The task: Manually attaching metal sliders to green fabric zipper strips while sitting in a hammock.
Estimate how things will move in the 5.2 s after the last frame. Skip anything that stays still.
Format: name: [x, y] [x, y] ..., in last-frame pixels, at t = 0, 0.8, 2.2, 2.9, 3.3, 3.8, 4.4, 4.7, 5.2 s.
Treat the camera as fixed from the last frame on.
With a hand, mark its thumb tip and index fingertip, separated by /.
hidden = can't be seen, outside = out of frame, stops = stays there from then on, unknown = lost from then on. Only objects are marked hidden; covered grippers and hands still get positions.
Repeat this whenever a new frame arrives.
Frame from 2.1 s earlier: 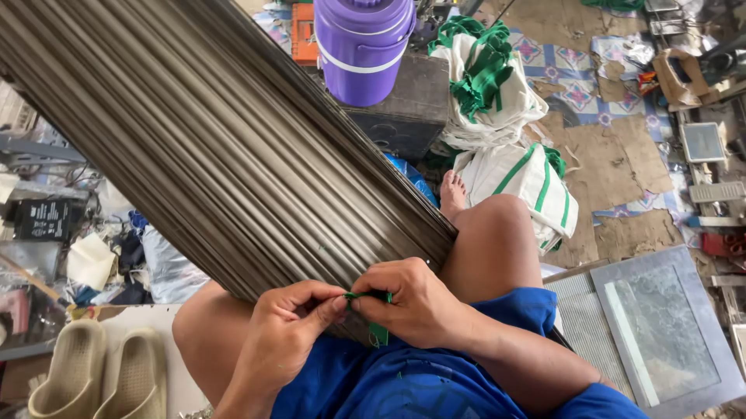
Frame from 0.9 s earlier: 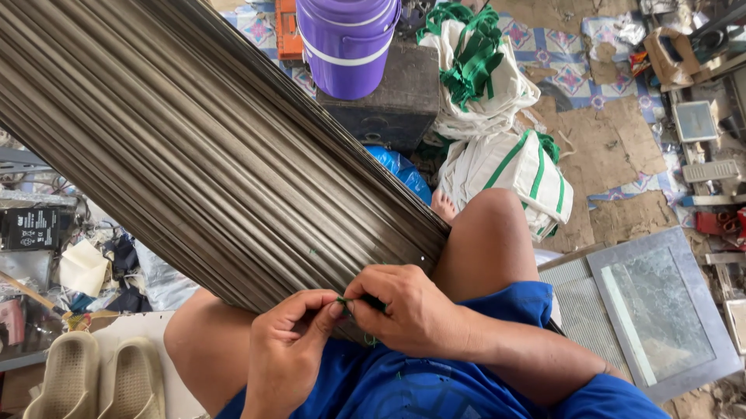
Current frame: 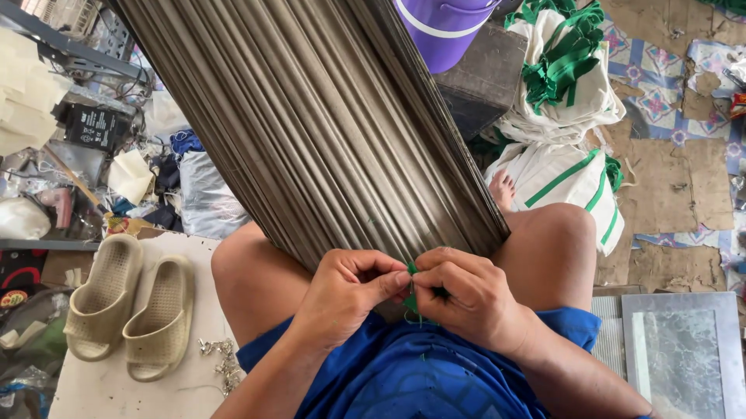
green fabric zipper strip: [414, 291] [421, 295] [439, 290] [427, 272] [446, 268] [434, 273] [410, 301] [413, 294] [449, 263]
small metal zipper slider: [411, 282] [417, 270] hidden [403, 263] [396, 272] [387, 285] [376, 300] [383, 294] [419, 258]
left hand: [412, 277]/[411, 280] [416, 276]/[416, 279] [418, 279]/[423, 275] [399, 274]/[406, 252] [415, 264]/[428, 251] [400, 281]/[410, 267] [371, 300]/[382, 280] [378, 292]/[384, 285] [413, 259]/[414, 260]
right hand: [415, 277]/[420, 282] [422, 275]/[430, 271] [422, 274]/[428, 283] [410, 263]/[413, 268] [427, 263]/[423, 258] [415, 273]/[410, 268] [387, 306]/[381, 298] [394, 295]/[390, 295] [446, 265]/[451, 255]

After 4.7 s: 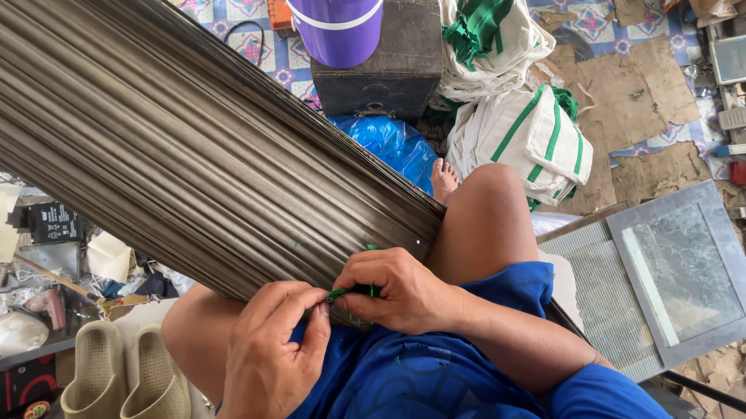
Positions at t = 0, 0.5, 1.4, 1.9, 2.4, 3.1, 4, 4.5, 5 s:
green fabric zipper strip: [356, 291] [378, 251] [332, 258] [345, 254] [350, 257] [343, 279] [368, 267] [365, 284] [363, 298]
small metal zipper slider: [325, 301] [345, 257] [320, 287] [325, 275] [330, 263] [324, 284] [347, 276] [348, 276] [358, 289]
left hand: [320, 301]/[325, 292] [338, 259]/[342, 260] [313, 288]/[312, 289] [325, 279]/[327, 286] [323, 268]/[330, 259] [314, 280]/[319, 275] [342, 265]/[345, 266] [339, 269]/[341, 268] [348, 285]/[352, 282]
right hand: [337, 299]/[333, 300] [376, 254]/[378, 242] [333, 287]/[345, 295] [349, 277]/[368, 285] [342, 265]/[360, 272] [333, 284]/[322, 268] [358, 274]/[351, 239] [346, 274]/[351, 279] [362, 284]/[357, 264]

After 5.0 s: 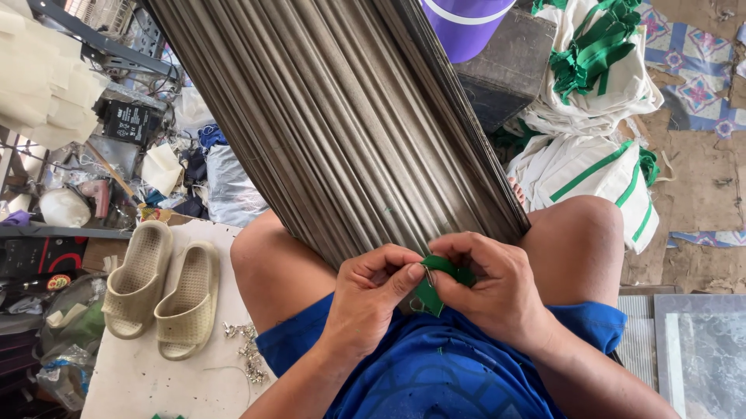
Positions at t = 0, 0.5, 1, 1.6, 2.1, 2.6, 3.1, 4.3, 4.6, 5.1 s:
green fabric zipper strip: [431, 286] [456, 294] [438, 294] [441, 291] [452, 289] [440, 297] [434, 295] [431, 289] [428, 294] [442, 279]
small metal zipper slider: [429, 276] [448, 276] [435, 278] [438, 269] [446, 273] [434, 280] [425, 274] [420, 281] [419, 283] [419, 265]
left hand: [422, 268]/[424, 268] [442, 267]/[446, 270] [426, 274]/[429, 270] [434, 270]/[446, 261] [446, 266]/[448, 265] [433, 275]/[435, 276] [424, 275]/[426, 279] [420, 263]/[421, 263] [417, 276]/[418, 274] [440, 261]/[441, 248]
right hand: [433, 272]/[435, 252] [450, 277]/[458, 278] [437, 274]/[440, 289] [446, 266]/[447, 280] [456, 270]/[453, 281] [438, 277]/[440, 289] [432, 275]/[435, 282] [424, 265]/[429, 271] [423, 278]/[424, 281] [443, 255]/[443, 257]

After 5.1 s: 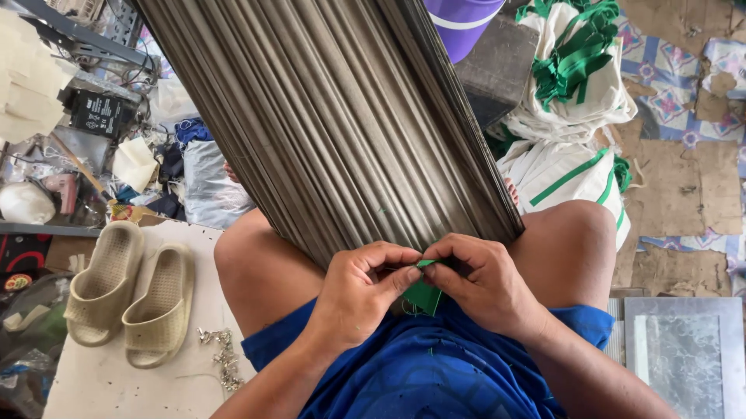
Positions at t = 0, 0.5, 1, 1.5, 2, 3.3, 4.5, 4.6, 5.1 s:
green fabric zipper strip: [423, 291] [426, 283] [406, 282] [431, 278] [439, 269] [440, 268] [408, 276] [411, 276] [433, 274]
small metal zipper slider: [400, 277] [401, 259] [402, 242] hidden hidden [439, 238] [417, 251] [420, 252] [433, 254]
left hand: [421, 272]/[423, 259] [425, 255]/[425, 252] [401, 246]/[399, 239] [413, 252]/[416, 261] [437, 240]/[430, 227] [436, 240]/[429, 257] [411, 250]/[410, 267] [416, 252]/[412, 273] [436, 259]/[444, 262]
right hand: [425, 267]/[424, 268] [423, 256]/[424, 256] [408, 258]/[400, 246] [433, 246]/[423, 245] [443, 233]/[455, 238] [451, 234]/[448, 240] [422, 250]/[419, 251] [426, 249]/[425, 252] [438, 251]/[443, 259]

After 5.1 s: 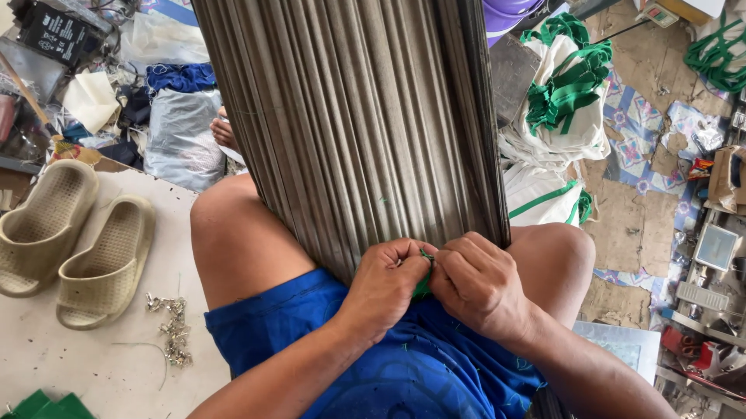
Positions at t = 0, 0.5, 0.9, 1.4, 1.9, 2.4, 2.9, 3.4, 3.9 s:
green fabric zipper strip: [423, 277] [413, 278] [396, 275] [413, 277] [389, 285] [332, 286] [338, 276] [359, 262] [356, 260]
small metal zipper slider: [427, 256] [418, 254] [411, 253] [428, 244] [384, 255] [373, 259] [363, 263] [353, 268] hidden
left hand: [428, 261]/[435, 266] [419, 259]/[425, 269] [406, 262]/[406, 243] [422, 251]/[424, 245] [380, 250]/[389, 241] [307, 304]/[302, 311] [323, 290]/[312, 315] [345, 265]/[341, 280] [355, 275]/[350, 269]
right hand: [434, 254]/[437, 264] [423, 253]/[422, 257] [425, 258]/[418, 254] [433, 265]/[434, 257] [389, 254]/[393, 256] [332, 293]/[337, 296] [336, 290]/[338, 295] [355, 273]/[359, 276] [361, 274]/[360, 300]

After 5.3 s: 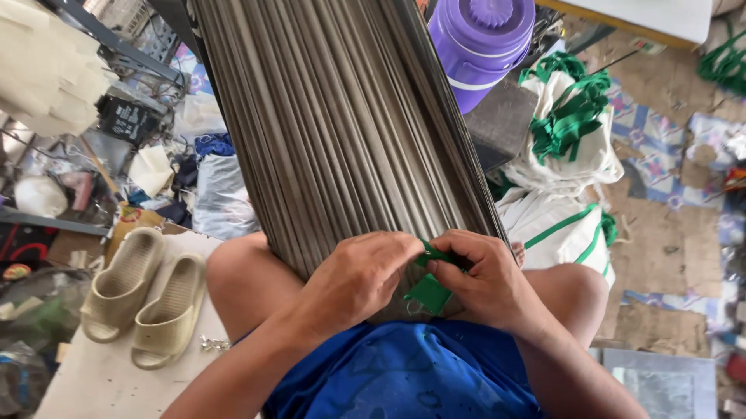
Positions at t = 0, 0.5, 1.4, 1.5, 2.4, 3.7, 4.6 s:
green fabric zipper strip: [431, 283] [464, 281] [472, 282] [473, 284] [457, 301] [469, 295] [461, 283]
left hand: [411, 250]/[429, 245] [449, 251]/[469, 241] [437, 262]/[455, 248] [447, 256]/[453, 255] [455, 273]/[456, 278] [457, 272]/[458, 276] [452, 263]/[453, 270]
right hand: [427, 260]/[425, 264] [456, 251]/[453, 256] [469, 249]/[465, 249] [469, 249]/[464, 249] [463, 284]/[461, 277] [483, 278]/[484, 283] [467, 264]/[474, 275]

